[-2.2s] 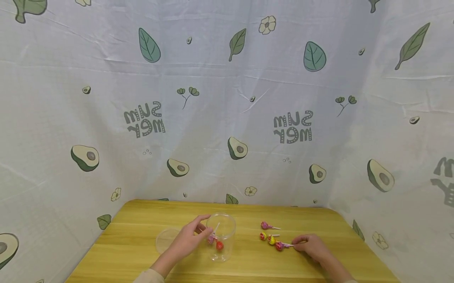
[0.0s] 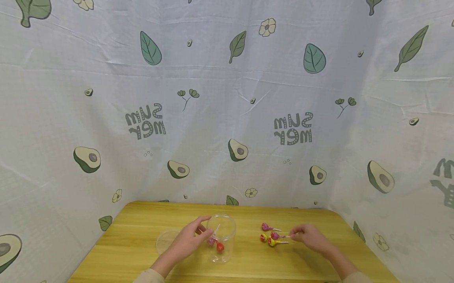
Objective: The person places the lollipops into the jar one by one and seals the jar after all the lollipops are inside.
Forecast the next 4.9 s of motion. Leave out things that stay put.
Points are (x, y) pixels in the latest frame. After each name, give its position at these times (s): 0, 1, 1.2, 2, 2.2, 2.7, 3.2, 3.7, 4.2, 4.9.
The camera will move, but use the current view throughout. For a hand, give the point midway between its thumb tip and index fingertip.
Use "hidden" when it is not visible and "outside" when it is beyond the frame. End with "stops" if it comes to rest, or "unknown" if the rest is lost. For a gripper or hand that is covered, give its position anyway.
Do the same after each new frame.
pink and red lollipop: (277, 236) (261, 223) (258, 220) (245, 211) (242, 209) (233, 208) (222, 210) (217, 216) (215, 222) (213, 231)
right hand: (300, 239) (285, 225) (281, 221) (268, 210) (265, 208) (255, 206) (244, 205) (239, 208) (235, 213) (232, 220)

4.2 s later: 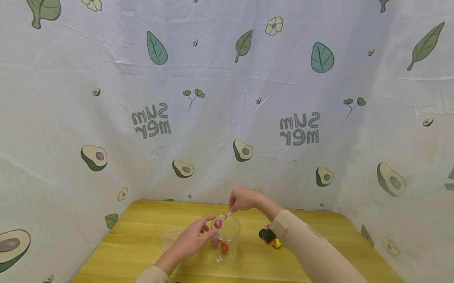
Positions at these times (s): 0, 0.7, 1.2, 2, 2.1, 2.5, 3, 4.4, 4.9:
pink and red lollipop: (219, 222) (217, 231) (218, 238) (216, 251) stops
right hand: (239, 214) (236, 221) (236, 226) (233, 229) (233, 228) (237, 223) (249, 221) (278, 229) (290, 234)

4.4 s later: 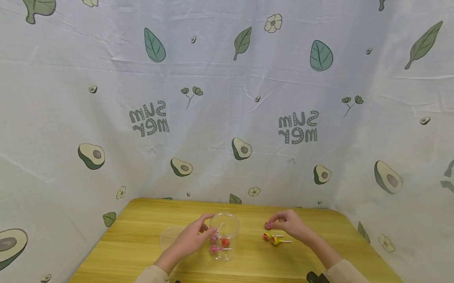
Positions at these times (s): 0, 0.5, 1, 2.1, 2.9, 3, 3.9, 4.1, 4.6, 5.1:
right hand: (277, 227) (289, 232) (296, 238) (300, 243) (300, 245) (300, 245) (300, 247) (300, 248) (302, 249) (301, 243)

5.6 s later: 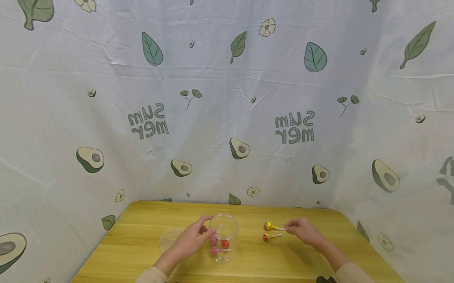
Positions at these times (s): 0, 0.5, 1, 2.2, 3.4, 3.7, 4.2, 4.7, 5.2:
yellow lollipop: (270, 226) (266, 219) (259, 213) (243, 207) (225, 216) (221, 219) (218, 226) (217, 232) (216, 241)
right hand: (295, 232) (290, 225) (283, 218) (266, 209) (247, 212) (243, 213) (238, 217) (236, 222) (237, 227)

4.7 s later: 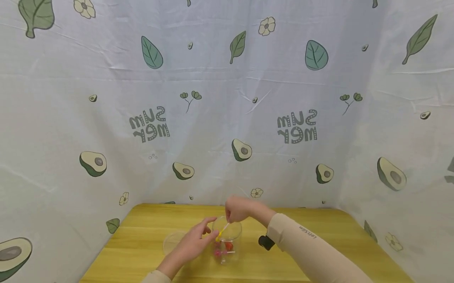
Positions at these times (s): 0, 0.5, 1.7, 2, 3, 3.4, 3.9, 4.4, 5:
yellow lollipop: (220, 234) (219, 244) (223, 245) stops
right hand: (239, 224) (240, 229) (256, 221) (267, 223) (286, 231) (289, 234) (292, 236) stops

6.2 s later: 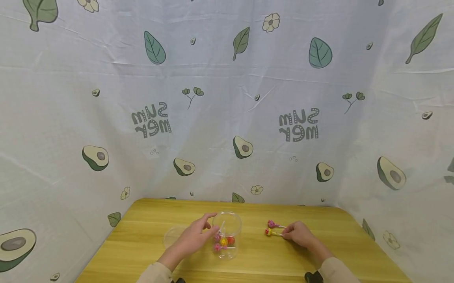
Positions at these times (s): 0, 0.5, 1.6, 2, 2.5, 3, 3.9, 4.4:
yellow and red lollipop: (270, 232) (270, 230) (260, 212) (251, 208) (241, 207) (232, 211) (220, 220) (217, 226)
right hand: (292, 238) (293, 237) (282, 216) (273, 210) (263, 207) (253, 208) (239, 214) (236, 219)

